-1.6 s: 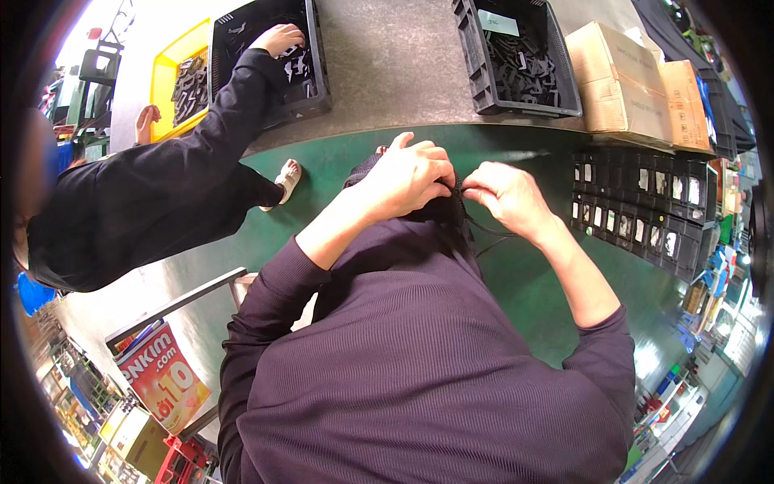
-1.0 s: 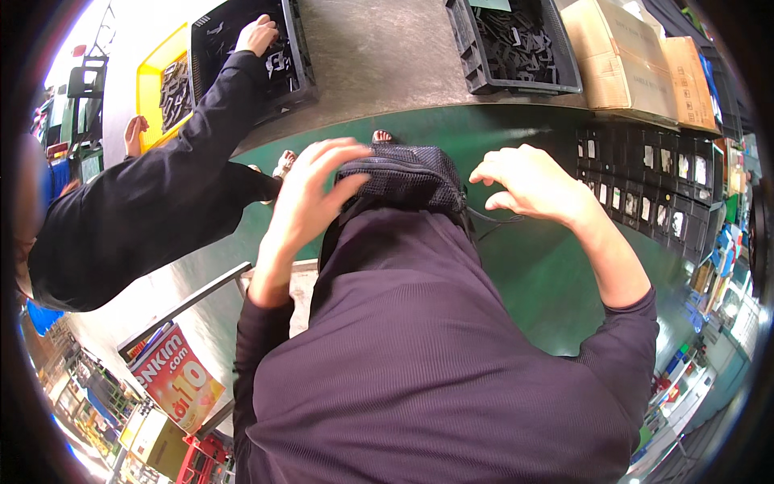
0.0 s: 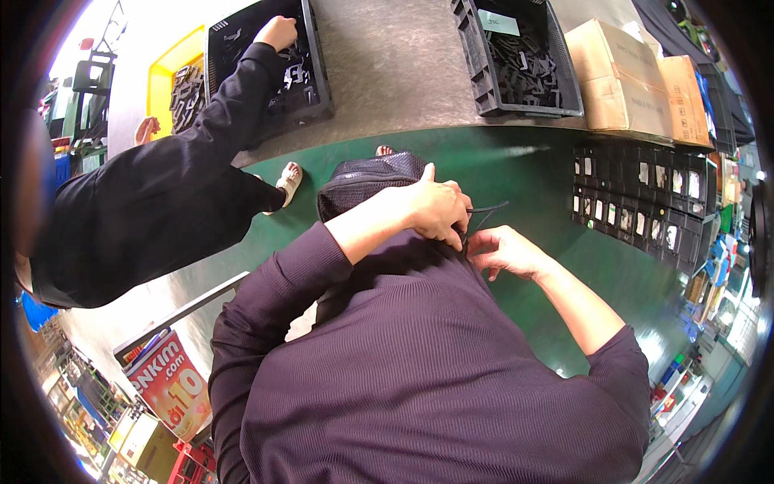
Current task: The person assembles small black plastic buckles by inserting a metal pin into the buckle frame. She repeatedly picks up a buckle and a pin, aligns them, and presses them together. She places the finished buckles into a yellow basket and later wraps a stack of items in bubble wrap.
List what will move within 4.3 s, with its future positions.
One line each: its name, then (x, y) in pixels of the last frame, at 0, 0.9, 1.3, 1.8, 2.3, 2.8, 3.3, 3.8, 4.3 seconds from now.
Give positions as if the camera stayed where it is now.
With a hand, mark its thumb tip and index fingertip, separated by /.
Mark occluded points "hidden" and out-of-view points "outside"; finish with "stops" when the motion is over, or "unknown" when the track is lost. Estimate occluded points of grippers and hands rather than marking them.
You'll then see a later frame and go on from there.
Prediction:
black mesh waist bag with strap: (375, 181) (371, 179) (374, 174) (395, 175) (415, 169) (418, 177) (417, 184) (429, 99) (396, 58)
left hand: (456, 253)/(454, 234) (446, 249)/(444, 230) (447, 219)/(449, 215) (313, 196)/(311, 184) (334, 295)/(330, 291) (346, 297)/(344, 292) (350, 304)/(342, 301) (332, 184)/(318, 183) (424, 85)/(420, 99)
right hand: (473, 263)/(466, 256) (461, 248)/(461, 247) (465, 248)/(460, 235) (488, 244)/(494, 239) (440, 129)/(433, 147) (451, 140)/(440, 147) (446, 151)/(431, 154) (457, 83)/(438, 92) (423, 45)/(409, 52)

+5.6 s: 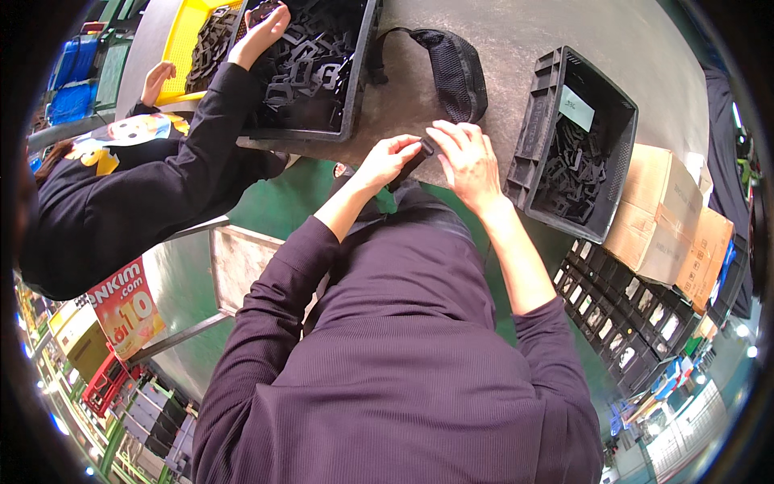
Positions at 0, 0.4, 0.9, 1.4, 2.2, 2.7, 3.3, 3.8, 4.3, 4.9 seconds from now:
left hand: (418, 147)/(422, 144) (421, 142)/(423, 130) (422, 139)/(429, 129) (426, 141)/(427, 127) (443, 150)/(436, 120) (437, 141)/(437, 123) (450, 156)/(454, 136) (447, 168)/(457, 151) (440, 149)/(454, 138) (449, 146)/(447, 138)
right hand: (439, 154)/(437, 134) (437, 142)/(429, 126) (441, 141)/(437, 137) (439, 141)/(438, 133) (450, 140)/(455, 135) (463, 132)/(466, 129) (474, 133)/(473, 125) (465, 168)/(466, 159) (466, 158)/(470, 154) (465, 161)/(469, 159)

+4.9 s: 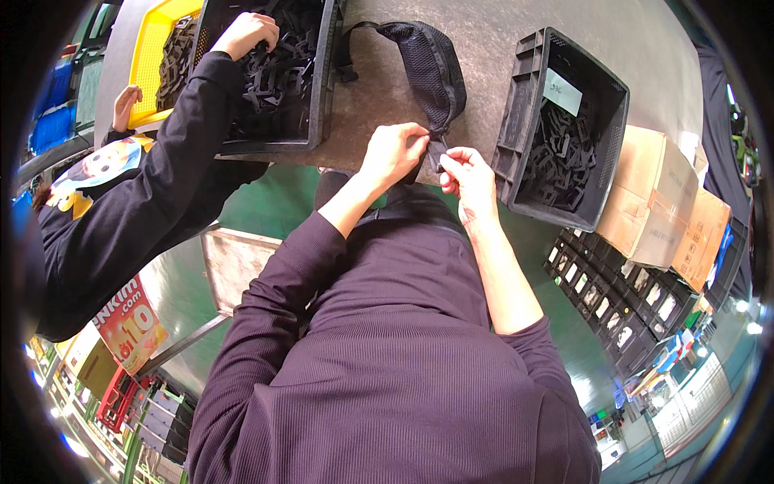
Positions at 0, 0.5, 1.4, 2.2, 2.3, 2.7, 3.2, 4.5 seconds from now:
black mesh waist bag with strap: (432, 73) (437, 74) (438, 73) (438, 72) (439, 72) (438, 72) (436, 78) (308, 211)
left hand: (426, 141)/(424, 133) (432, 139)/(425, 134) (431, 126)/(429, 128) (434, 125)/(433, 128) (435, 125)/(434, 127) (436, 117)/(430, 133) (355, 178)/(359, 197) (255, 330)/(242, 291)
right hand: (444, 158)/(448, 154) (439, 162)/(443, 159) (413, 153)/(432, 155) (404, 172)/(413, 177) (421, 157)/(420, 172) (403, 171)/(397, 185) (395, 183)/(375, 167) (275, 308)/(263, 288)

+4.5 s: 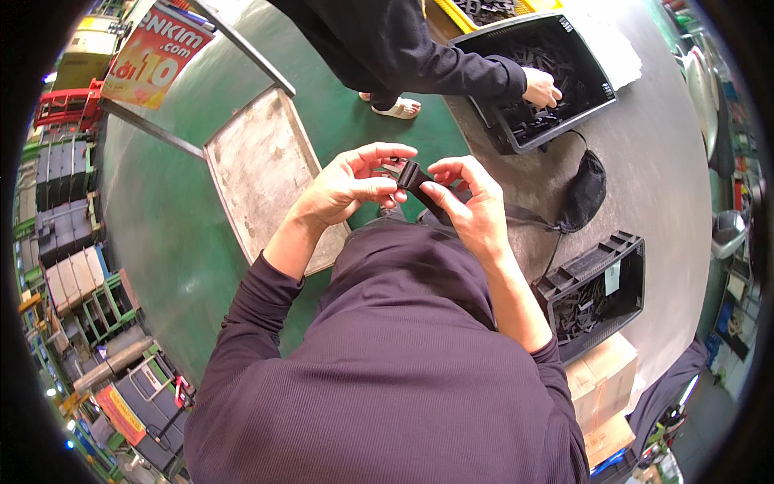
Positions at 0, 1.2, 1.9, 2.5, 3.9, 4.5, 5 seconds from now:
left hand: (396, 186)/(410, 153) (416, 177)/(432, 150) (414, 166)/(435, 143) (426, 150)/(427, 144) (366, 145)/(391, 129) (364, 147)/(375, 129) (342, 153)/(362, 129)
right hand: (422, 194)/(436, 173) (446, 172)/(443, 153) (458, 173)/(452, 172) (434, 185)/(449, 148) (514, 154)/(508, 143) (531, 228)/(535, 210) (534, 227)/(538, 210)

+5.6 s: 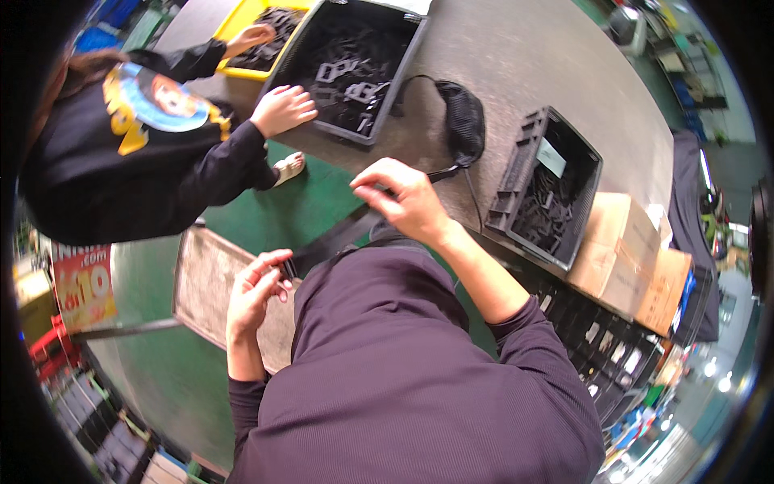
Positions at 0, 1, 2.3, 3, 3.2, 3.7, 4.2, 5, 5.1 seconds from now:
pale green paper label: (550, 157) (546, 157) (556, 176) (542, 178) (537, 186) (536, 184) (536, 184) (545, 181) (551, 172)
left hand: (277, 273)/(286, 255) (326, 272)/(321, 265) (318, 267)/(318, 260) (322, 261)/(323, 255) (323, 258)/(323, 253) (322, 254)/(323, 248) (325, 251)/(326, 246) stops
right hand: (363, 194)/(363, 186) (552, 167)/(562, 178) (564, 182)/(569, 178) (554, 184)/(569, 169) (550, 192)/(558, 172) (547, 191)/(550, 170) (547, 189)/(550, 170) (556, 177)/(562, 167) (567, 174)/(574, 165)

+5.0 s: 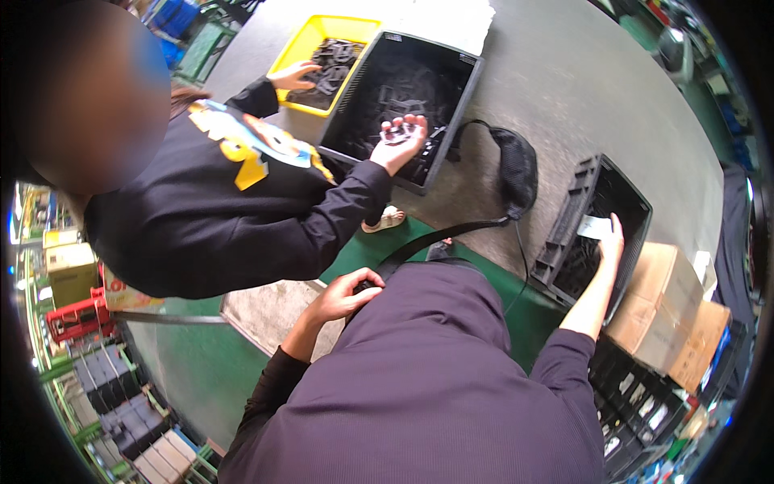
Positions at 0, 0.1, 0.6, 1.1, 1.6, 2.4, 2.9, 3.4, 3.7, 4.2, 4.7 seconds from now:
black mesh waist bag with strap: (518, 171) (516, 171) (516, 170) (517, 170) (509, 163) (515, 162) (520, 164) (526, 169) (524, 175) (492, 181) (499, 180)
pale green paper label: (595, 227) (602, 219) (620, 181) (605, 165) (601, 170) (605, 185) (619, 200) (599, 214) stops
left hand: (378, 292)/(380, 286) (378, 291)/(380, 285) (382, 288)/(385, 282) (383, 288)/(385, 283) (420, 340)/(461, 311) (519, 330)/(542, 333) (540, 319)/(550, 335) (394, 281)/(401, 251) (392, 300)/(384, 269) (342, 291)/(332, 260) (318, 324)/(310, 303)
right hand: (607, 224)/(614, 213) (617, 221)/(625, 211) (635, 193)/(638, 192) (621, 181)/(622, 181) (617, 185)/(617, 184) (619, 202)/(620, 203) (627, 215)/(628, 218) (608, 224)/(624, 217) (415, 283)/(400, 239) (375, 290)/(360, 256) (429, 268)/(415, 239)

